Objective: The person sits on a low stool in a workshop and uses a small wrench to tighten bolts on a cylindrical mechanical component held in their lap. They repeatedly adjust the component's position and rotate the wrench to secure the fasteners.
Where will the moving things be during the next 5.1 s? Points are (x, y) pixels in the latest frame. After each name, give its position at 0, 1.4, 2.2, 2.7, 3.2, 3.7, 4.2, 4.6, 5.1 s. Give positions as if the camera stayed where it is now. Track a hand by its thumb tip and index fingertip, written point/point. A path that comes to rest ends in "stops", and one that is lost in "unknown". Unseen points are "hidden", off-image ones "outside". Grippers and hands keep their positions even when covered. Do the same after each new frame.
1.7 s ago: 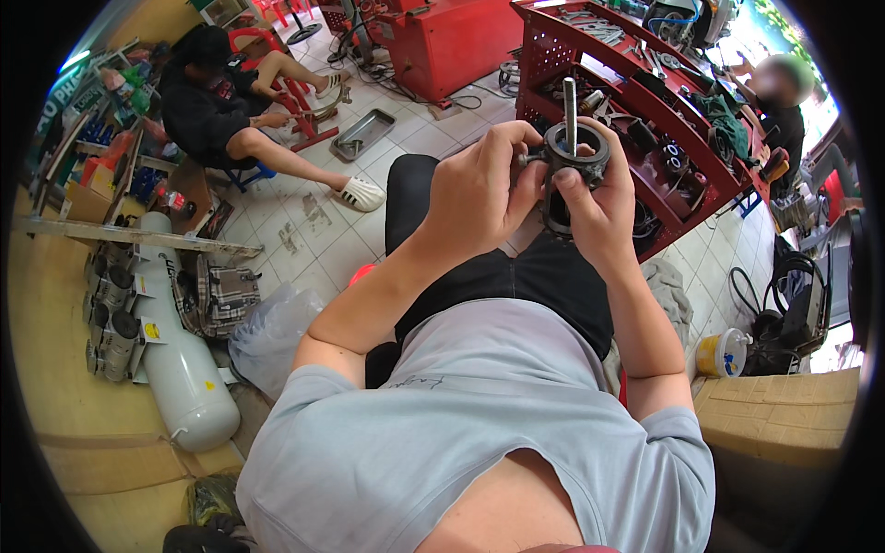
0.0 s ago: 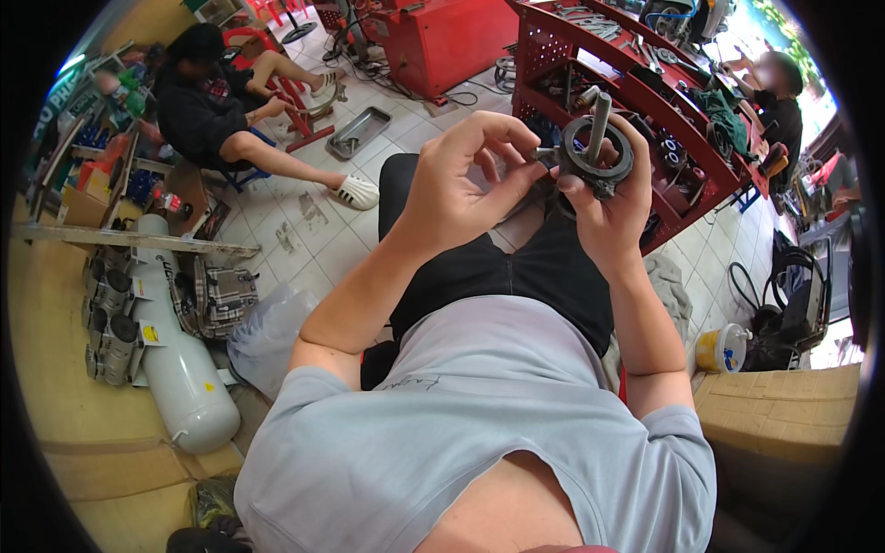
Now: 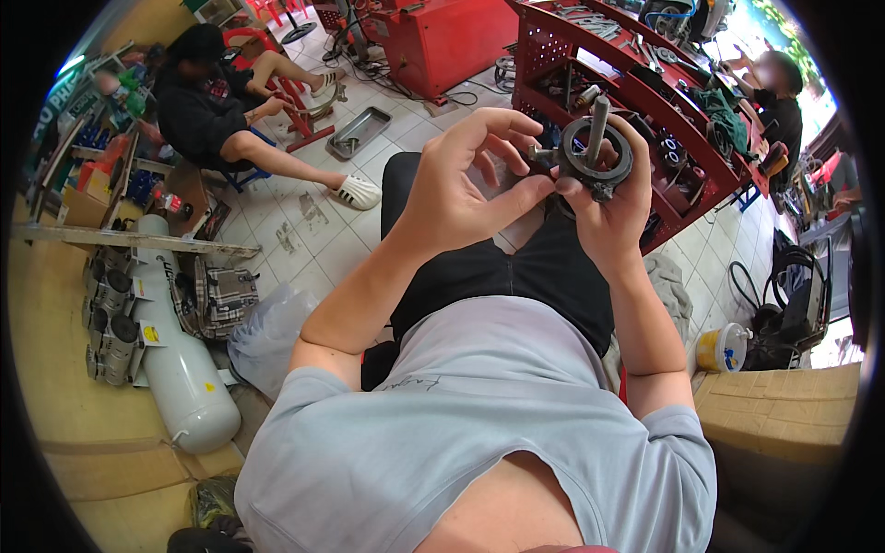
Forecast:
cylindrical metal component with shaft: (592, 159) (561, 180) (562, 182) (559, 181) (556, 181) (555, 181) (562, 179) (571, 175) (563, 178)
small steel bolt: (542, 152) (533, 146) (524, 151) (523, 151) (522, 148) (523, 147) (528, 143) (532, 140) (523, 150)
small steel bolt: (604, 191) (582, 180) (585, 184) (588, 180) (583, 179) (581, 174) (577, 186) (595, 177) (580, 184)
left hand: (538, 159)/(535, 139) (521, 150)/(515, 138) (523, 161)/(526, 142) (530, 159)/(526, 141) (529, 154)/(526, 146) (526, 154)/(524, 143) (527, 140)/(530, 153) (526, 174)/(534, 132) (530, 161)/(529, 140)
right hand: (543, 179)/(599, 111) (561, 172)/(557, 118) (562, 174)/(556, 121) (563, 172)/(550, 121) (559, 166)/(548, 120) (559, 162)/(545, 120) (560, 165)/(558, 117) (573, 163)/(567, 115) (563, 175)/(558, 120)

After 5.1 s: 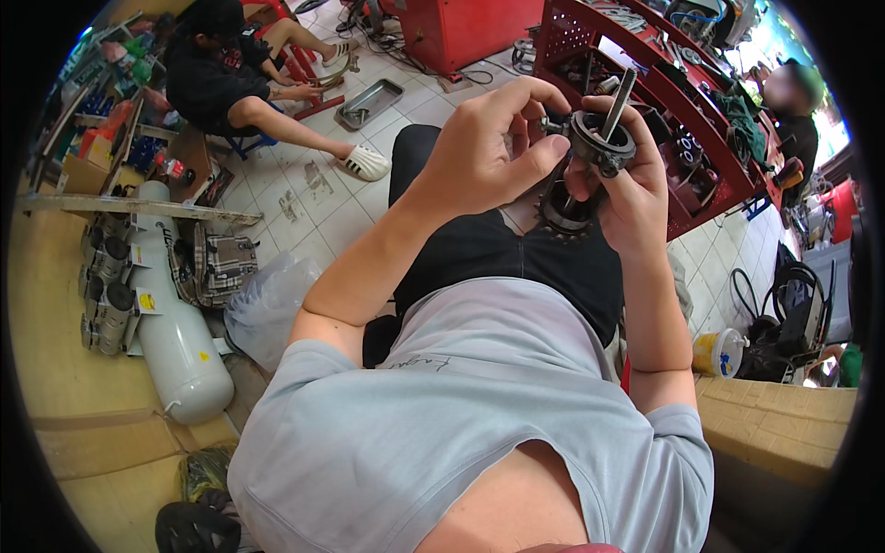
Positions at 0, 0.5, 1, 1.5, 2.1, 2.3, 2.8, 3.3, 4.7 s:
small steel bolt: (607, 169) (615, 167) (616, 174) (605, 190) (595, 191) (592, 188) (596, 188) (598, 189) (603, 185)
left hand: (560, 139)/(559, 118) (540, 170)/(552, 130) (566, 150)/(550, 122) (536, 138)/(541, 122) (541, 133)/(532, 136) (539, 145)/(538, 124) (542, 125)/(537, 116) (542, 162)/(550, 115) (555, 136)/(535, 135)

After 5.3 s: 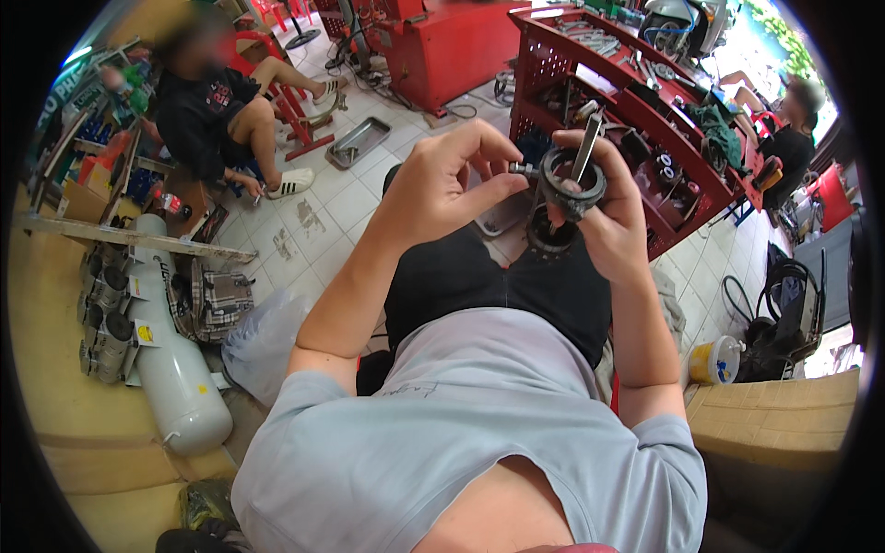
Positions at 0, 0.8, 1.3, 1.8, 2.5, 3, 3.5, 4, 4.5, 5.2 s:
small steel bolt: (521, 169) (519, 176) (524, 175) (518, 175) (518, 175) (508, 173) (517, 168) (508, 179) (527, 178) (543, 164)
small steel bolt: (573, 214) (571, 213) (573, 214) (572, 215) (563, 213) (552, 219) (564, 214) (554, 224) (570, 223) (601, 205)
left hand: (516, 179)/(505, 163) (524, 188)/(512, 163) (517, 183)/(504, 171) (526, 180)/(512, 165) (507, 173)/(494, 167) (502, 154)/(486, 179) (519, 174)/(512, 158) (496, 157)/(489, 185) (518, 166)/(511, 172) (549, 197)/(564, 165)
right hand: (557, 187)/(557, 138) (558, 184)/(554, 142) (558, 183)/(555, 142) (557, 185)/(554, 144) (551, 183)/(550, 145) (547, 190)/(541, 147) (554, 184)/(553, 145) (546, 194)/(540, 153) (557, 188)/(554, 152) (587, 168)/(578, 133)

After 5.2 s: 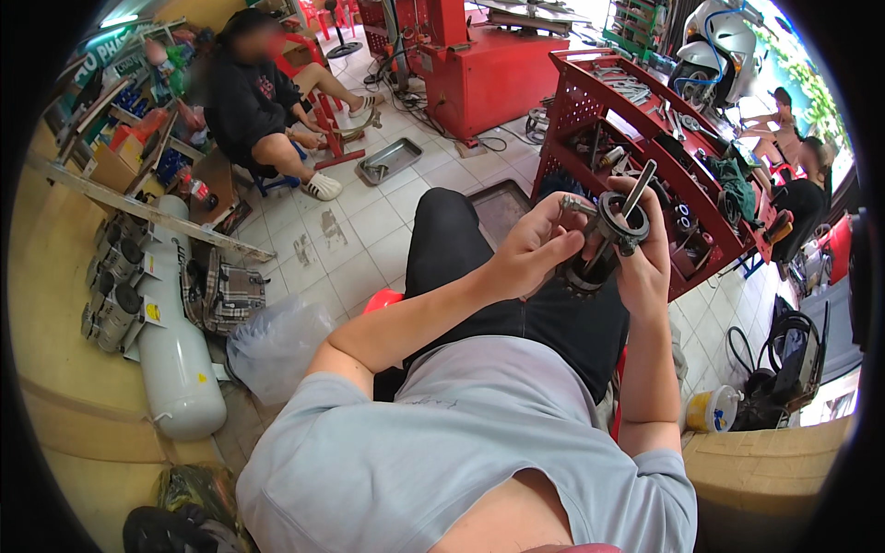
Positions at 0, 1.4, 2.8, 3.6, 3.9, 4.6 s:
cylindrical metal component with shaft: (608, 238) (568, 198) (559, 210) (550, 186) stops
small steel bolt: (577, 206) hidden (546, 203) (532, 208) stops
small steel bolt: (625, 247) hidden hidden (579, 204) stops
left hand: (579, 236)/(594, 209) (560, 213)/(566, 213) (565, 228)/(566, 215) (562, 210)/(562, 187) stops
right hand: (616, 213)/(611, 181) (563, 235)/(562, 208) (571, 218)/(580, 206) (579, 212)/(593, 205) stops

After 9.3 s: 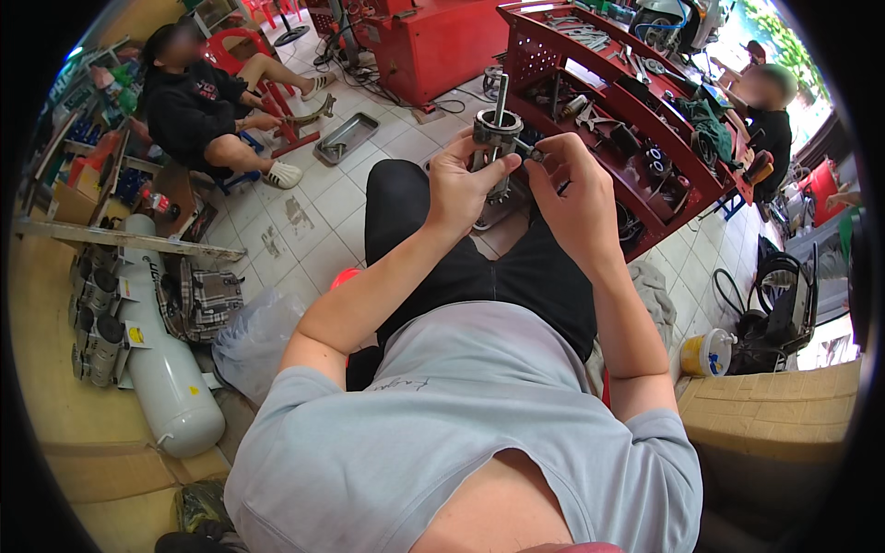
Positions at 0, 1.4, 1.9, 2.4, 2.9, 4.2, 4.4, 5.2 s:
cylindrical metal component with shaft: (495, 144) (493, 145) (498, 126) (510, 122) (496, 140) (475, 137) (482, 132) (474, 157)
small steel bolt: (531, 152) (525, 145) (543, 109) hidden hidden hidden hidden hidden
left hand: (514, 160)/(512, 142) (511, 159)/(508, 138) (512, 127)/(507, 118) (515, 135)/(509, 127) (504, 145)/(500, 143) (481, 127)/(474, 135) (482, 119)/(476, 127) (490, 149)/(488, 149)
right hand: (531, 167)/(544, 150) (537, 160)/(542, 152) (550, 113)/(537, 112) (523, 124)/(512, 118) (510, 147)/(501, 143) (494, 206)/(495, 210) (509, 160)/(507, 162) (498, 155)/(497, 150)

